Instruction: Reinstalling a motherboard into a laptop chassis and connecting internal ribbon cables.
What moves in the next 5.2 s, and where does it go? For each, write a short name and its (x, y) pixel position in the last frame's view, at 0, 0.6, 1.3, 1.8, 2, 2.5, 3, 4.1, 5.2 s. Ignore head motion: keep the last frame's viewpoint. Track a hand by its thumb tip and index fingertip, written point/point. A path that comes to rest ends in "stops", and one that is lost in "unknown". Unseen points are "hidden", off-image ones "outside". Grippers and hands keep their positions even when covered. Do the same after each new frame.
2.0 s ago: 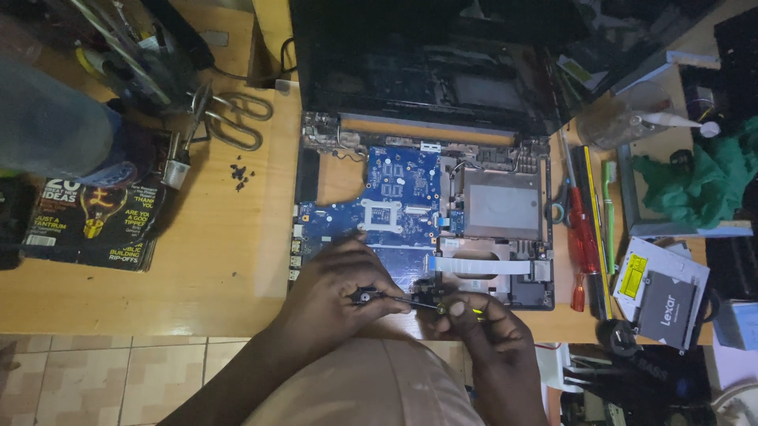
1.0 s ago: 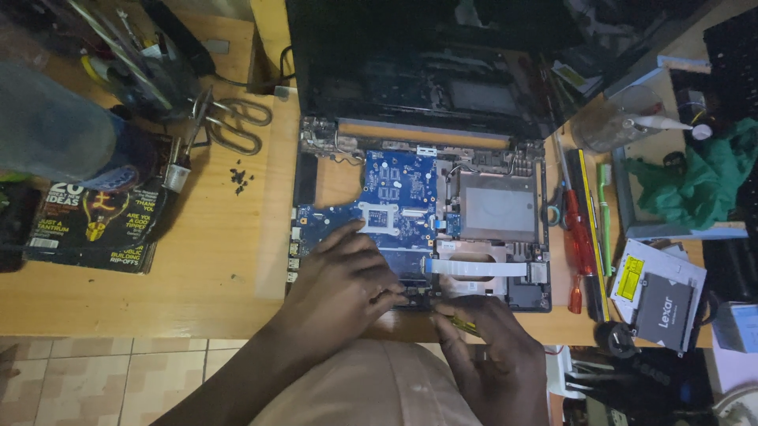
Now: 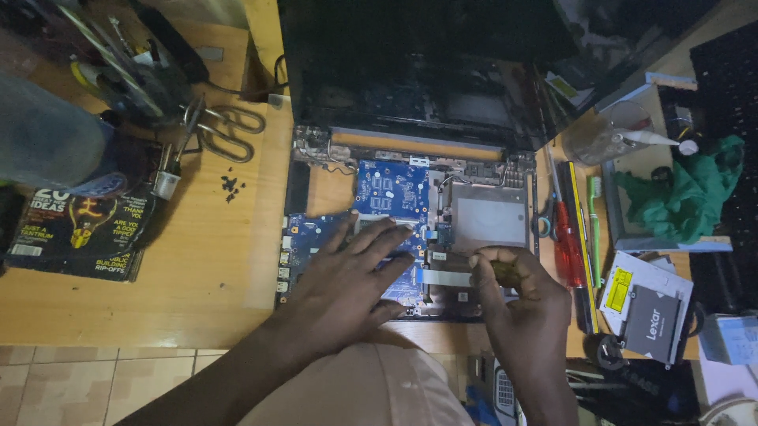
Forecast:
small yellow and black screwdriver: (495, 267) (504, 266) (504, 263) (508, 263) (507, 262) (508, 262) (509, 260) (503, 262) (500, 264)
left hand: (399, 312)/(412, 259) (404, 312)/(413, 242) (411, 293)/(416, 243) (423, 279)/(422, 220) (422, 266)/(422, 207) (414, 270)/(415, 209) (335, 288)/(349, 253) (387, 329)/(397, 294) (359, 349)/(322, 354)
right hand: (479, 264)/(477, 258) (489, 257)/(489, 254) (491, 257)/(490, 255) (493, 257)/(488, 254) (493, 255)/(492, 251) (494, 254)/(491, 252) (494, 254)/(494, 251) (489, 256)/(489, 253) (484, 256)/(485, 252)

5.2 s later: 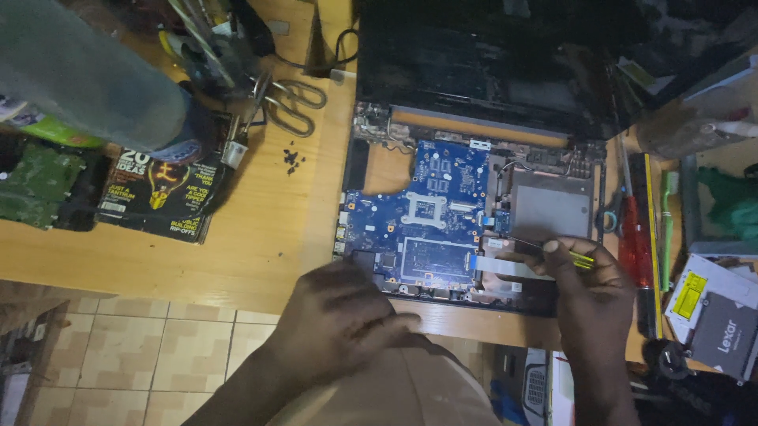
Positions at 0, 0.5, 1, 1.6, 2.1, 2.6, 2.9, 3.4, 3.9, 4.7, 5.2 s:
small yellow and black screwdriver: (566, 254) (572, 256) (570, 259) (451, 283) (428, 286) (426, 287) (425, 287) (428, 285) (437, 280) (425, 288) (418, 290)
right hand: (549, 245)/(549, 241) (553, 245)/(551, 244) (551, 248)/(549, 249) (434, 290)/(433, 280) (414, 289)/(410, 284) (412, 288)/(407, 286) (411, 289)/(409, 285) (413, 290)/(410, 281) (417, 282)/(416, 280) (412, 300)/(408, 282) (406, 300)/(402, 282)

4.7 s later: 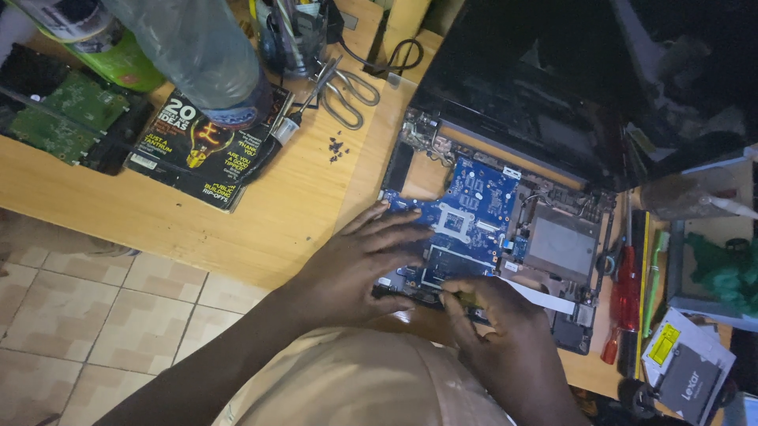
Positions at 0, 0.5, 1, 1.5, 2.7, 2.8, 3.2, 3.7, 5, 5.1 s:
small yellow and black screwdriver: (463, 297) (457, 297) (447, 299) hidden hidden hidden hidden hidden (588, 287) (565, 278)
left hand: (418, 313)/(428, 267) (414, 311)/(416, 271) (412, 308)/(412, 282) (421, 307)/(416, 282) (428, 309)/(430, 283) (425, 307)/(429, 284) (426, 307)/(437, 268) (429, 304)/(431, 281) (507, 312)/(512, 297) (514, 305)/(520, 290)
right hand: (448, 306)/(446, 288) (443, 306)/(440, 288) (444, 310)/(432, 288) (422, 287)/(443, 278) (440, 298)/(429, 277) (428, 279)/(427, 277) (441, 292)/(424, 269) (439, 298)/(427, 288) (583, 294)/(572, 286) (564, 283)/(560, 277)

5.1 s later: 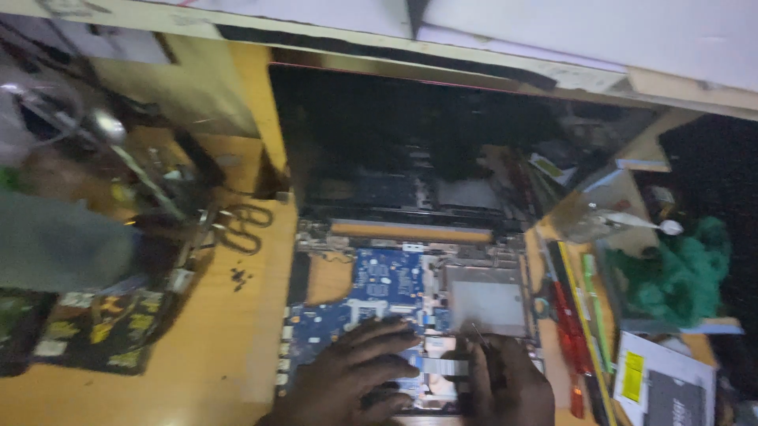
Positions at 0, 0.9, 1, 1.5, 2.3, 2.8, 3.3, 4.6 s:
small yellow and black screwdriver: (478, 343) (450, 336) (451, 336) (369, 300) (356, 256) (338, 248) (349, 250) (346, 249)
left hand: (411, 401)/(417, 379) (301, 265)/(309, 236) (284, 253)/(300, 232) (302, 256)/(302, 235) (301, 249)/(300, 243) (301, 246)/(305, 239) (286, 239)/(290, 224) (290, 232)/(294, 224)
right hand: (476, 350)/(476, 342) (444, 338)/(450, 331) (444, 335)/(448, 335) (350, 297)/(354, 287) (335, 261)/(340, 257) (319, 250)/(332, 251) (336, 250)/(340, 247) (335, 250)/(338, 238)

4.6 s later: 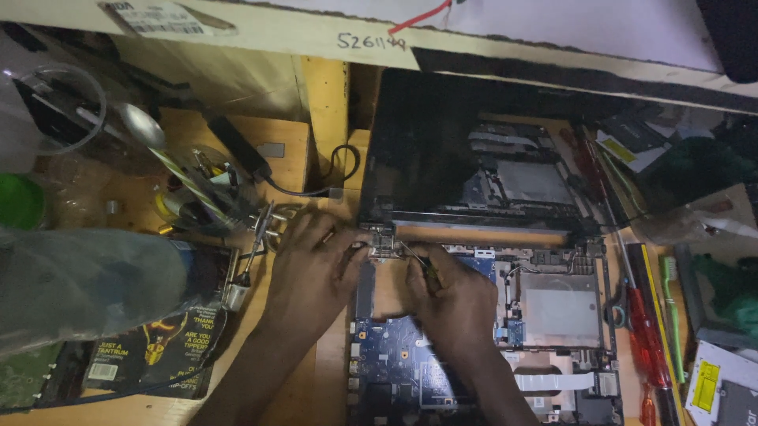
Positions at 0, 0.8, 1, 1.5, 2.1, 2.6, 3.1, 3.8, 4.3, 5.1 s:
small yellow and black screwdriver: (424, 265) (423, 271) (424, 271) (426, 260) (427, 261) (431, 259) (438, 256) (429, 268) (418, 265) (431, 256)
left hand: (363, 249)/(363, 235) (367, 245)/(369, 234) (372, 244)/(369, 236) (375, 249)/(373, 242) (382, 253)/(373, 249) (386, 262)/(385, 252) stops

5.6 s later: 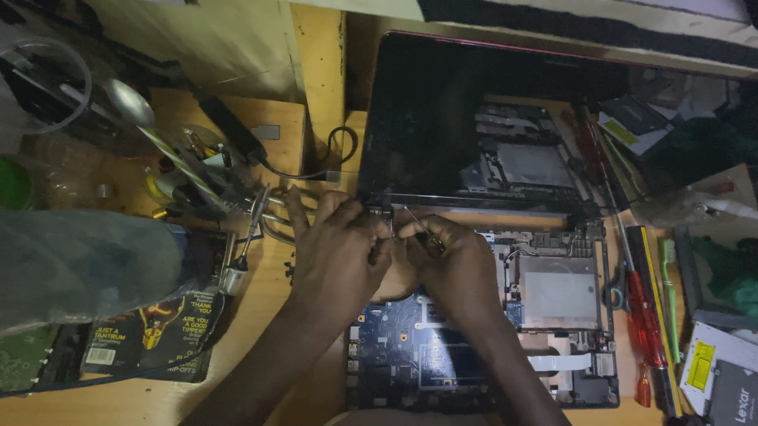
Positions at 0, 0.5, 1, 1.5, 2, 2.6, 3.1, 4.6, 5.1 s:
small yellow and black screwdriver: (431, 238) (419, 261) (407, 265) (408, 269) (418, 267) (427, 249) (437, 258) stops
left hand: (386, 247)/(384, 241) (383, 250)/(382, 240) (387, 240)/(388, 241) (390, 238)/(382, 232) (386, 240)/(379, 232) (395, 237)/(384, 227) (392, 238)/(384, 232) (367, 246)/(369, 227) (361, 241)/(361, 226)
right hand: (396, 238)/(398, 232) (408, 258)/(396, 253) (410, 279)/(398, 249) (411, 280)/(391, 237) (418, 275)/(402, 250) (437, 260)/(429, 254) (412, 256)/(413, 250) (423, 257)/(412, 248) (428, 257)/(418, 245)

